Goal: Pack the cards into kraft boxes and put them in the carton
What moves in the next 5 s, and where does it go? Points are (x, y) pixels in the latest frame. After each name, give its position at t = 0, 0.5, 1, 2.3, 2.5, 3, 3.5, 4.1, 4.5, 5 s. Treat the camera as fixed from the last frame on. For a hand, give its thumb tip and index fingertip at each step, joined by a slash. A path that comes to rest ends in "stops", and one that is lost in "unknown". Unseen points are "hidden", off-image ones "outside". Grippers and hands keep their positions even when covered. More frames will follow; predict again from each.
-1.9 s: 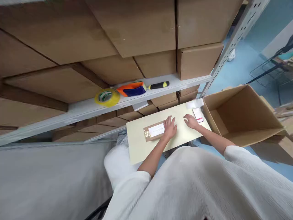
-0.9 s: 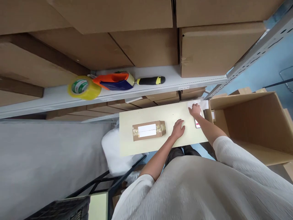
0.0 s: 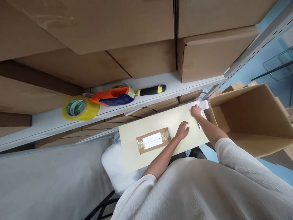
white shipping label: (199, 106) (197, 105) (193, 106) (191, 107) (192, 107) (191, 107) (192, 106) (191, 107) stops
left hand: (188, 127)/(189, 124) (191, 124)/(192, 120) (191, 117)/(192, 112) (189, 117)/(189, 110) (189, 117)/(189, 110) (189, 118)/(188, 111) (190, 114)/(189, 111) (191, 115)/(189, 111) (188, 111)/(187, 108) (187, 112)/(184, 108)
right hand: (191, 109)/(192, 108) (193, 109)/(192, 108) (196, 107)/(194, 107) (201, 106)/(201, 106) (202, 106)/(202, 105) (204, 104)/(203, 104) (207, 103)/(207, 103) (215, 102)/(214, 102) (212, 103)/(211, 103) (210, 104)/(209, 104)

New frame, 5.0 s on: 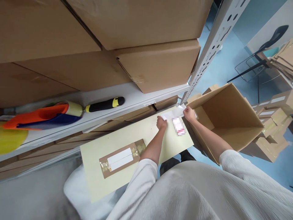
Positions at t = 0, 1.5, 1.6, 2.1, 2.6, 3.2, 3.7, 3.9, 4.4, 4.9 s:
white shipping label: (169, 114) (167, 117) (167, 116) (166, 117) (165, 117) (165, 119) (159, 127) (154, 138) (126, 158) (119, 166)
stack of white labels: (179, 111) (175, 112) (177, 112) (176, 111) (173, 112) (172, 115) stops
left hand: (165, 120)/(162, 117) (169, 119)/(166, 121) (169, 119)/(166, 121) (168, 120)/(166, 121) (167, 119)/(165, 120) (167, 120)/(165, 121) (161, 128)/(151, 124) (147, 137)/(140, 134) (115, 166)/(107, 160) (107, 174)/(100, 168)
right hand: (185, 111)/(185, 112) (179, 118)/(177, 115) (178, 118)/(178, 114) (176, 110)/(178, 110) (177, 112)/(180, 112) (171, 124)/(169, 117) (169, 125)/(167, 125) (161, 134)/(160, 134) (136, 154)/(135, 149) (129, 159)/(127, 150)

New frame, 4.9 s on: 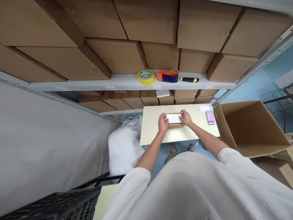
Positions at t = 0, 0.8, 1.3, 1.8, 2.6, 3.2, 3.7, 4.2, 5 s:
small taped kraft box: (174, 120) (174, 120) (174, 120) (174, 120) (211, 120) (251, 123) (245, 127) (237, 124) (228, 123)
white shipping label: (174, 119) (173, 119) (173, 119) (174, 120) (211, 120) (250, 123) (245, 127) (237, 124) (228, 124)
left hand: (168, 119)/(166, 114) (167, 120)/(167, 115) (168, 124)/(169, 118) (171, 126)/(166, 116) (208, 125)/(208, 112) (242, 122)/(247, 115) (239, 124)/(242, 122) (232, 123)/(233, 120) (219, 125)/(219, 124)
right hand: (180, 117)/(180, 112) (180, 118)/(179, 112) (176, 124)/(177, 118) (180, 126)/(183, 114) (216, 132)/(220, 121) (251, 134)/(260, 128) (245, 135)/(251, 132) (237, 131)/(241, 128) (224, 125)/(228, 127)

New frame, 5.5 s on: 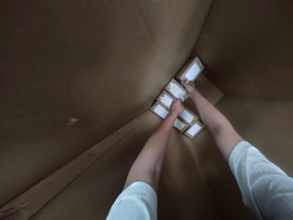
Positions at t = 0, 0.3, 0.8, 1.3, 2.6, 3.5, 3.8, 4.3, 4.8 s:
small taped kraft box: (196, 73) (190, 71) (190, 71) (190, 71) (190, 71) hidden hidden hidden hidden
white shipping label: (196, 73) (190, 71) (190, 71) (190, 71) (190, 71) hidden hidden hidden hidden
left hand: (181, 105)/(182, 101) (182, 104)/(183, 100) (195, 112)/(193, 102) (208, 176)/(205, 152) unknown

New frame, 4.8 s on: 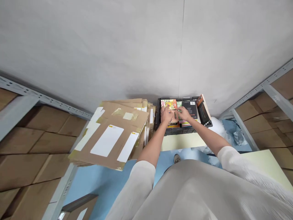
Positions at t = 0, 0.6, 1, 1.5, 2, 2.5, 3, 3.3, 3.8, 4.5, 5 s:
colorful card pack: (170, 105) (172, 106) (186, 102) (242, 131) (268, 181) (278, 185) (264, 178) (261, 176) (258, 169) (259, 174) (268, 178)
left hand: (170, 113)/(170, 107) (167, 109)/(168, 105) (181, 103)/(181, 100) (243, 127)/(247, 125) (269, 175)/(274, 177) (274, 176)/(280, 181) (261, 175)/(265, 178) (258, 177)/(261, 176) (253, 172)/(258, 172) (253, 176)/(258, 175) (262, 180)/(267, 180)
right hand: (178, 112)/(175, 110) (176, 109)/(174, 105) (191, 104)/(190, 102) (256, 136)/(253, 134) (282, 193)/(279, 189) (285, 199)/(280, 194) (271, 190)/(268, 185) (264, 186)/(262, 182) (258, 176)/(256, 173) (263, 180)/(261, 180) (273, 183)/(273, 185)

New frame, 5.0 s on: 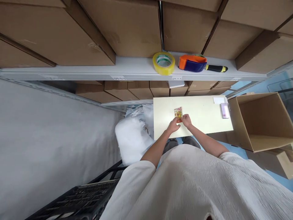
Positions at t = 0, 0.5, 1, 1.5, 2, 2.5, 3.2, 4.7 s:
colorful card pack: (178, 114) (171, 114) (174, 115) (182, 114) (174, 115) (166, 112) (159, 104) (166, 106)
left hand: (178, 124)/(179, 116) (168, 122)/(170, 116) (172, 126)/(173, 118) (179, 117)/(181, 114) (172, 125)/(175, 120) (167, 128)/(168, 118) (163, 120)/(161, 111) (189, 126)/(190, 120)
right hand: (181, 117)/(182, 117) (176, 121)/(175, 119) (179, 120)/(177, 119) (185, 114)/(183, 115) (178, 125)/(176, 121) (174, 127)/(170, 118) (165, 121)/(163, 112) (216, 72)/(214, 69)

